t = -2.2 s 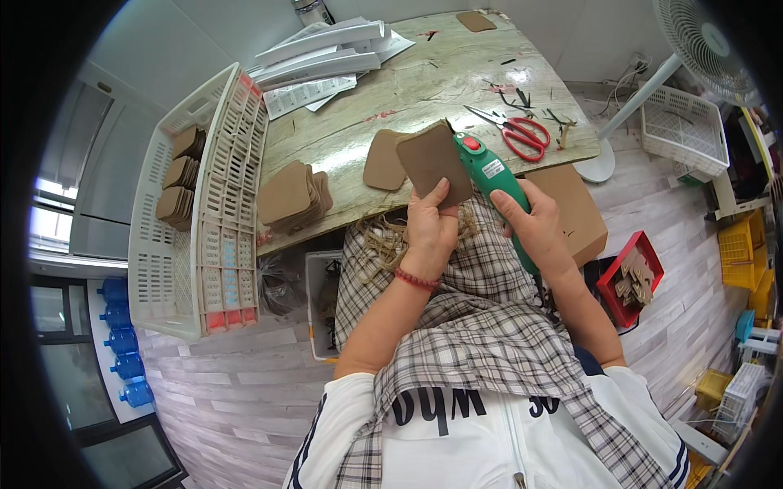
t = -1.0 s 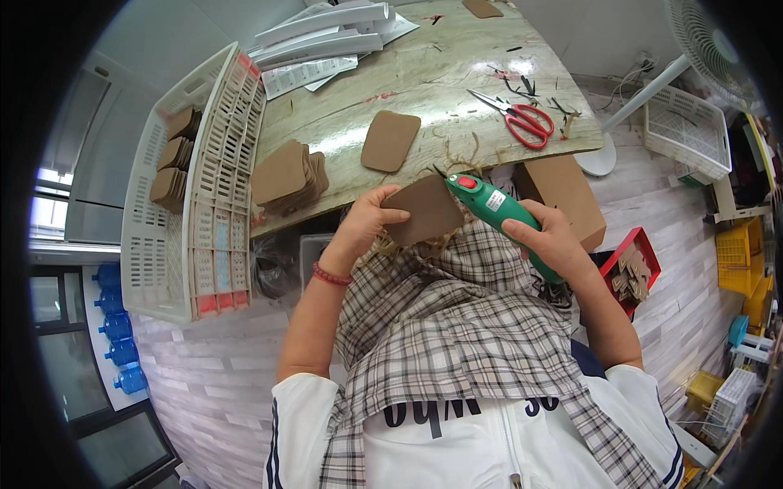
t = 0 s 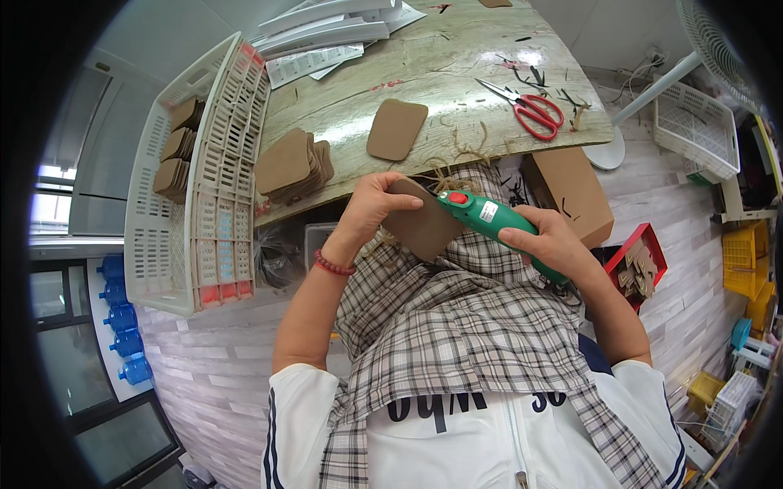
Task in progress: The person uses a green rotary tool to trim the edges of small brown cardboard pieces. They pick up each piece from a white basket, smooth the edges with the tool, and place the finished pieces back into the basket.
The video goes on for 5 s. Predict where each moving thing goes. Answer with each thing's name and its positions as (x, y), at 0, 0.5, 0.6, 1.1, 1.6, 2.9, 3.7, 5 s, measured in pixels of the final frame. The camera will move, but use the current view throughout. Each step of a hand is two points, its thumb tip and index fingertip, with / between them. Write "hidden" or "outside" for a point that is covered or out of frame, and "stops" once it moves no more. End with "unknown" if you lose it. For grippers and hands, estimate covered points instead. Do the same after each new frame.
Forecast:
green rotary tool: (497, 221) (486, 200) (500, 197) (502, 193) (502, 193) (526, 172) (517, 196) (489, 213)
brown cardboard piece: (422, 220) (394, 215) (303, 165) (280, 159) stops
brown cardboard piece: (396, 130) (396, 130) (396, 130) (396, 130) (399, 117) (439, 147) (438, 193) (434, 232)
left hand: (418, 203)/(416, 193) (385, 196)/(386, 168) (290, 152)/(284, 139) (393, 137)/(366, 121) (398, 129)/(386, 128) (436, 163)/(430, 141) (424, 200)/(430, 178) (435, 207)/(435, 195)
right hand: (501, 236)/(501, 231) (487, 214)/(486, 215) (504, 209)/(502, 210) (505, 209)/(508, 212) (502, 208)/(504, 206) (526, 187)/(525, 188) (519, 210)/(519, 212) (494, 227)/(493, 219)

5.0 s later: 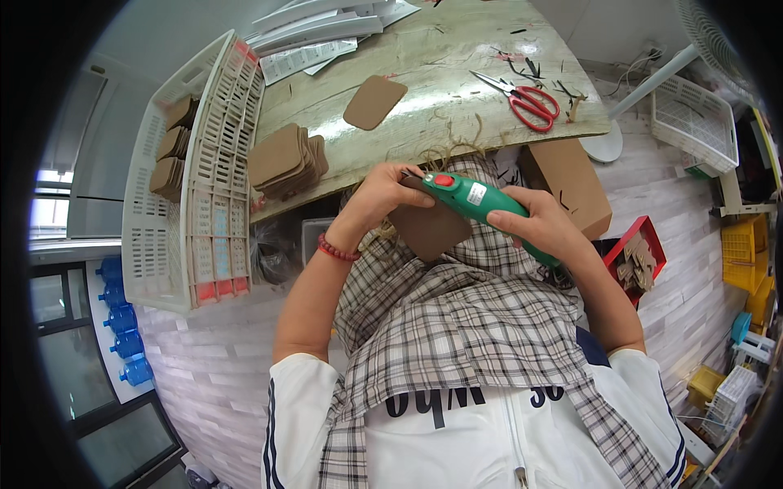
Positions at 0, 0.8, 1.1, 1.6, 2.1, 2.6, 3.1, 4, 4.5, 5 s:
green rotary tool: (485, 204) (500, 202) (501, 196) (503, 178) (506, 169) (508, 158) (522, 157) (513, 189) (509, 212) (501, 214)
brown cardboard piece: (429, 224) (280, 151) (272, 156) stops
brown cardboard piece: (374, 103) (374, 103) (374, 103) (402, 102) (401, 85) (427, 104) (436, 127) (429, 186) (407, 188) (428, 208)
left hand: (430, 199)/(430, 187) (270, 136)/(249, 121) (366, 109)/(345, 97) (402, 121)/(392, 107) (411, 110)/(402, 98) (440, 128)/(433, 112) (434, 150)/(431, 132) (415, 193)/(425, 170) (392, 177)/(393, 164) (418, 194)/(420, 183)
right hand: (490, 218)/(490, 211) (504, 213)/(503, 210) (503, 209)/(508, 212) (504, 190)/(506, 192) (503, 183)/(506, 183) (504, 174)/(507, 173) (523, 172)/(521, 171) (519, 202)/(520, 206) (514, 225)/(513, 225) (505, 229)/(505, 228)

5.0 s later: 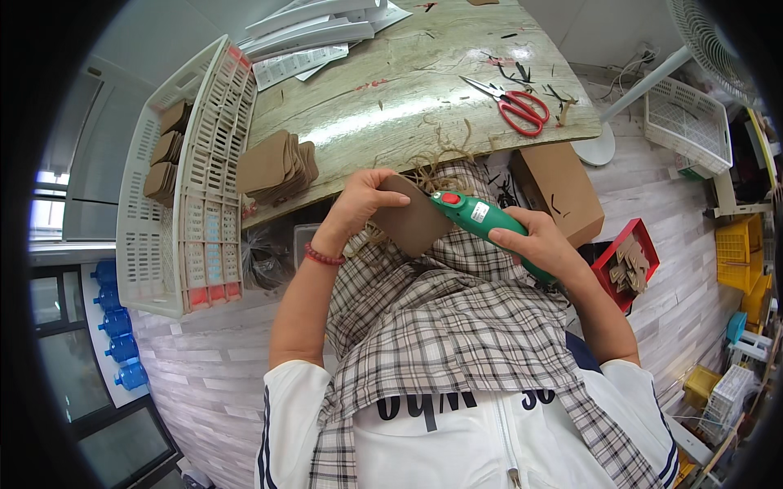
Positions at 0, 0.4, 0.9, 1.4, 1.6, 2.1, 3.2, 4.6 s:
green rotary tool: (488, 220) (478, 215) (437, 117) (432, 117) stops
brown cardboard piece: (411, 216) (421, 235) (256, 158) hidden hidden hidden hidden hidden
stack of brown cardboard pieces: (276, 170) (276, 170) (276, 170) (272, 171) (278, 166) (297, 178) (302, 136) (179, 211)
left hand: (406, 200)/(408, 190) (421, 216)/(427, 196) (239, 152)/(236, 149) (264, 163)/(263, 164) (271, 163)/(272, 161) (299, 190)/(287, 174) (325, 169)/(308, 104) (176, 200)/(190, 204)
right hand: (492, 235)/(492, 233) (481, 228)/(481, 224) (430, 134)/(450, 105) (377, 137)/(402, 86) (302, 151)/(336, 136) (313, 182)/(326, 139) (332, 176)/(324, 97) (375, 131)/(369, 114)

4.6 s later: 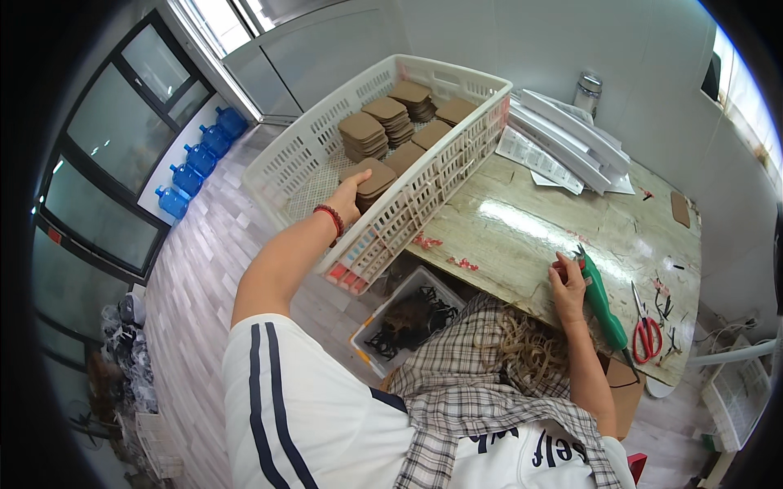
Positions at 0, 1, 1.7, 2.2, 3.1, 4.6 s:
green rotary tool: (601, 301) (601, 301) (601, 301) (601, 301) (601, 301) (625, 296)
stack of brown cardboard pieces: (363, 136) (363, 136) (369, 135) (379, 133) (460, 83) (582, 276)
left hand: (370, 167)/(373, 178) (332, 148)/(324, 170) (360, 123)/(351, 141) (361, 114)/(360, 128) (437, 73)/(456, 73) (347, 245)/(342, 244)
right hand: (552, 272)/(558, 255) (553, 274)/(557, 258) (563, 280)/(565, 265) (564, 280)/(567, 264) (559, 279)/(569, 260) (616, 327)/(629, 311)

